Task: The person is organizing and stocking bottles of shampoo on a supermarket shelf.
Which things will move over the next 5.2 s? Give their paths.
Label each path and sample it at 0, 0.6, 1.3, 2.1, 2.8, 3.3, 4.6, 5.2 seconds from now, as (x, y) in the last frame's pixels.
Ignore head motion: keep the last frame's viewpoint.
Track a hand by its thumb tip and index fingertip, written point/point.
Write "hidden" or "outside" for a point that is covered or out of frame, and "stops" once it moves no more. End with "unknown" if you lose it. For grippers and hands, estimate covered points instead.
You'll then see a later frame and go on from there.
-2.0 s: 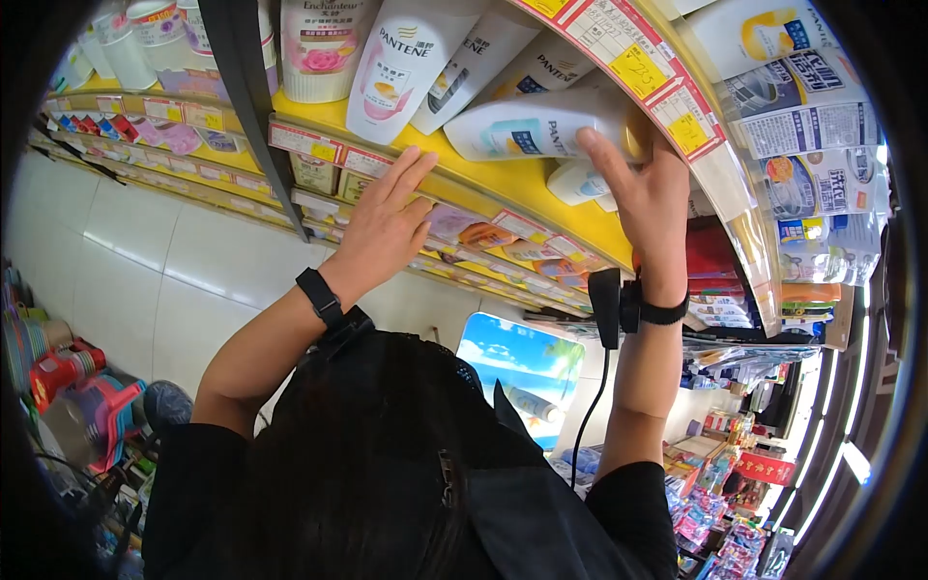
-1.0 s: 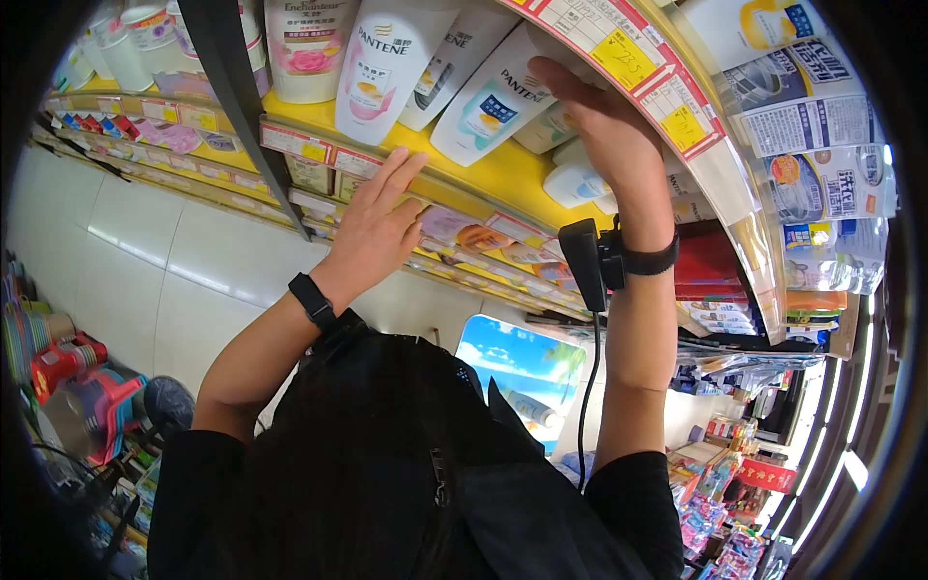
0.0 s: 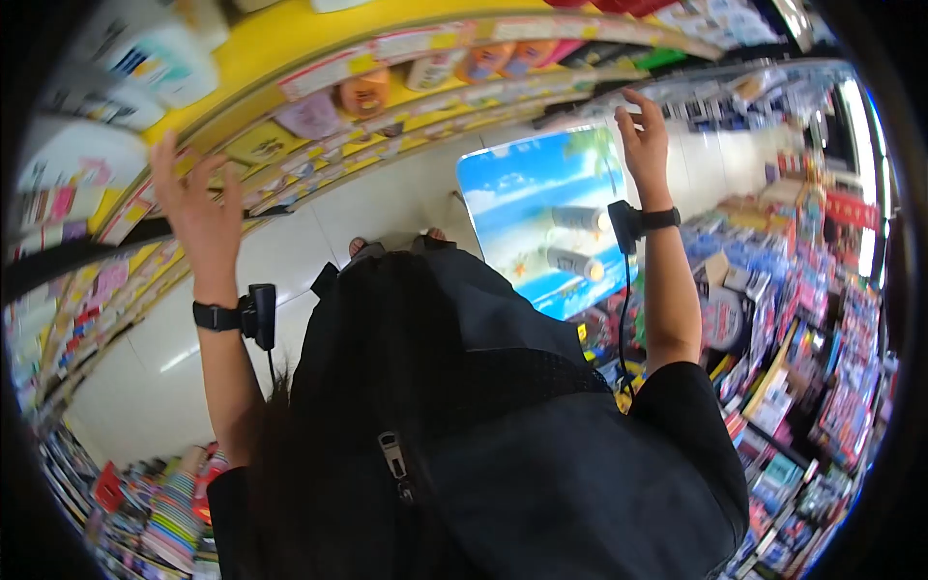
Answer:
white Pantene bottle with light blue label: (579, 219) (579, 219) (573, 203) (433, 79) outside outside outside outside
left hand: (228, 165)/(219, 157) (219, 161)/(207, 153) (437, 227)/(436, 198) (465, 185)/(393, 98) (387, 29)/outside (335, 40)/outside (354, 125)/(313, 88) (374, 218)/(365, 194)
right hand: (618, 109)/(623, 92) (599, 245)/(621, 230) (589, 205)/(602, 189) (440, 179)/(409, 80) (385, 23)/outside outside (584, 287)/(609, 260) (581, 248)/(597, 238)

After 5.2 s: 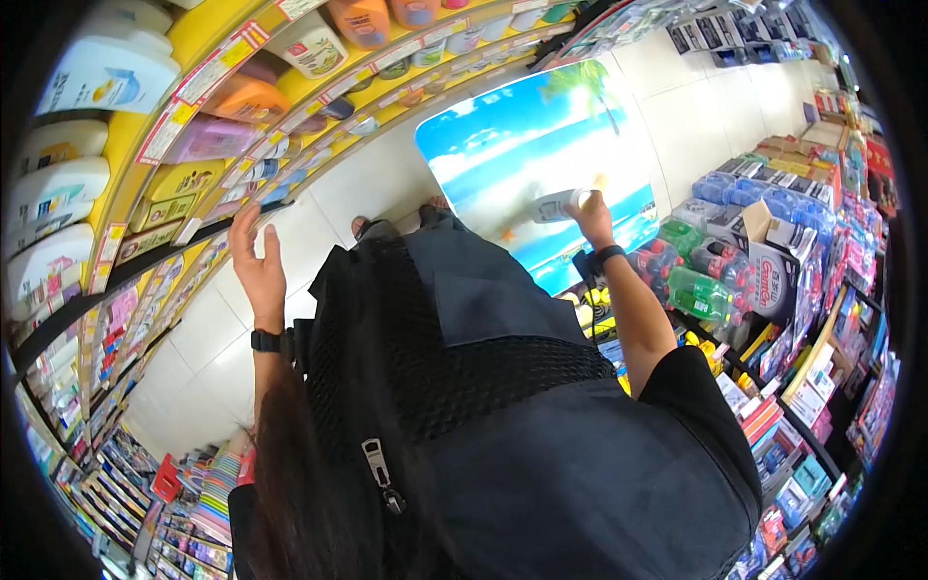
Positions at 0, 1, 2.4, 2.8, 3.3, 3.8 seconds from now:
white Pantene bottle with light blue label: (104, 75) (104, 75) (104, 75) (102, 59) (108, 46) outside
white Pantene bottle with gray label: (560, 206) (132, 335) (127, 305) (146, 310) (155, 311) (163, 288)
left hand: (267, 229)/(253, 209) (261, 277)/(232, 222) (176, 307)/(161, 280) (187, 313)/(172, 296) (198, 315)/(179, 303) (208, 290)/(189, 278)
right hand: (565, 208)/(587, 193) (197, 284)/(156, 235) (140, 137)/(144, 39) unknown

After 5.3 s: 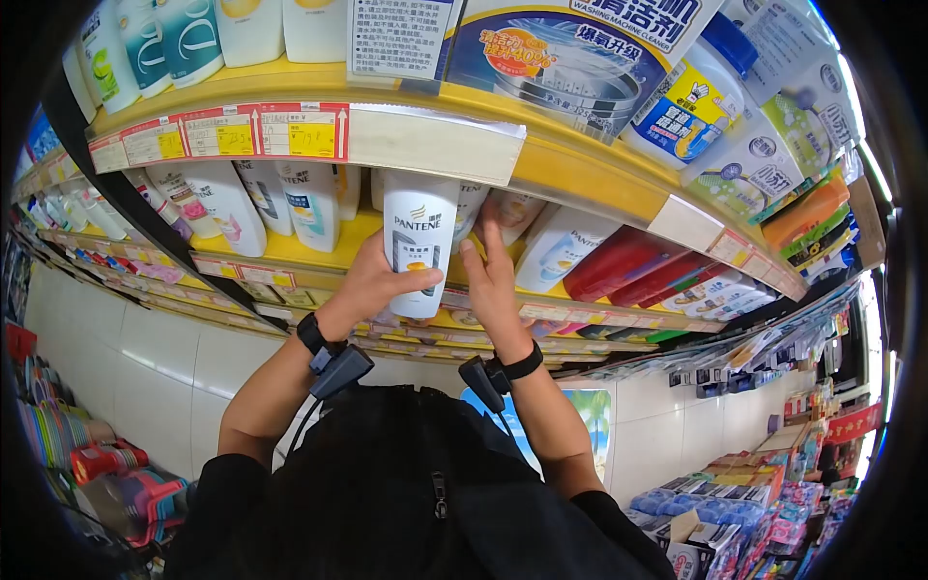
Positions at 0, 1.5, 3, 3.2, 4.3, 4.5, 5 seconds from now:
white Pantene bottle with gray label: (419, 241) (396, 220) (401, 206) stops
white Pantene bottle with light blue label: (467, 212) (485, 226) (489, 222) stops
left hand: (437, 278)/(432, 241) (421, 241)/(407, 216) (419, 247)/(407, 215) stops
right hand: (464, 242)/(483, 205) (460, 271)/(495, 234) (449, 257)/(488, 225) (449, 258)/(489, 222) stops

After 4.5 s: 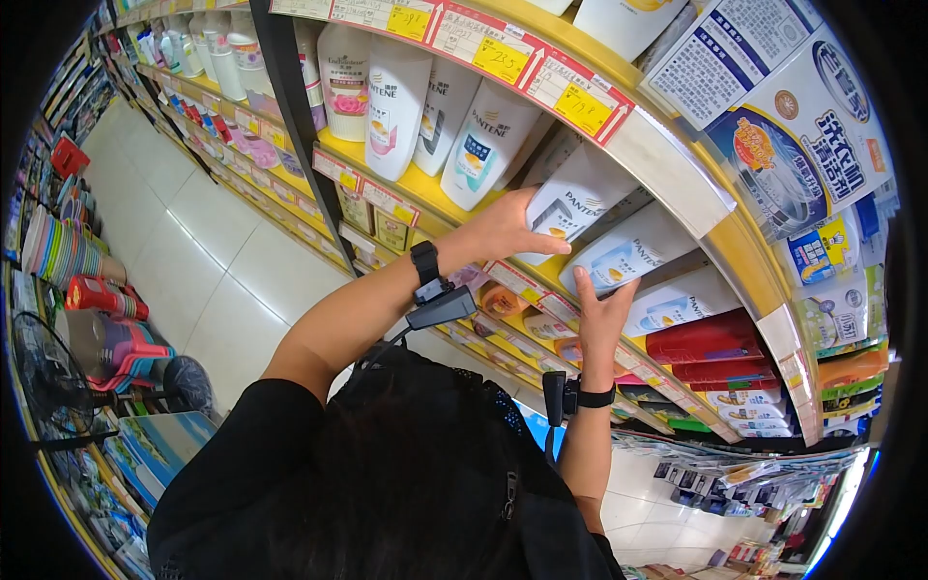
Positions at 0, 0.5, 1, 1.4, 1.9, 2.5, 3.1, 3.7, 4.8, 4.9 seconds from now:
white Pantene bottle with light blue label: (628, 252) (628, 254) (634, 265) (634, 263) (634, 264) (633, 253) (633, 253) (635, 249) (656, 266) (656, 267)
left hand: (567, 251)/(560, 208) (568, 250)/(561, 210) (566, 251)/(562, 207) (554, 249)/(542, 185) (497, 245)/(503, 199) (472, 198)/(460, 151) (485, 194)/(455, 138) (569, 310)/(592, 269) (622, 285)/(628, 245) (622, 285)/(629, 245)
right hand: (578, 269)/(625, 252) (580, 273)/(625, 253) (581, 288)/(618, 265) (581, 288)/(625, 264) (595, 310)/(655, 293) (582, 292)/(638, 269) (602, 261)/(667, 250) (593, 262)/(657, 253) (594, 295)/(657, 278) (596, 296)/(658, 279)

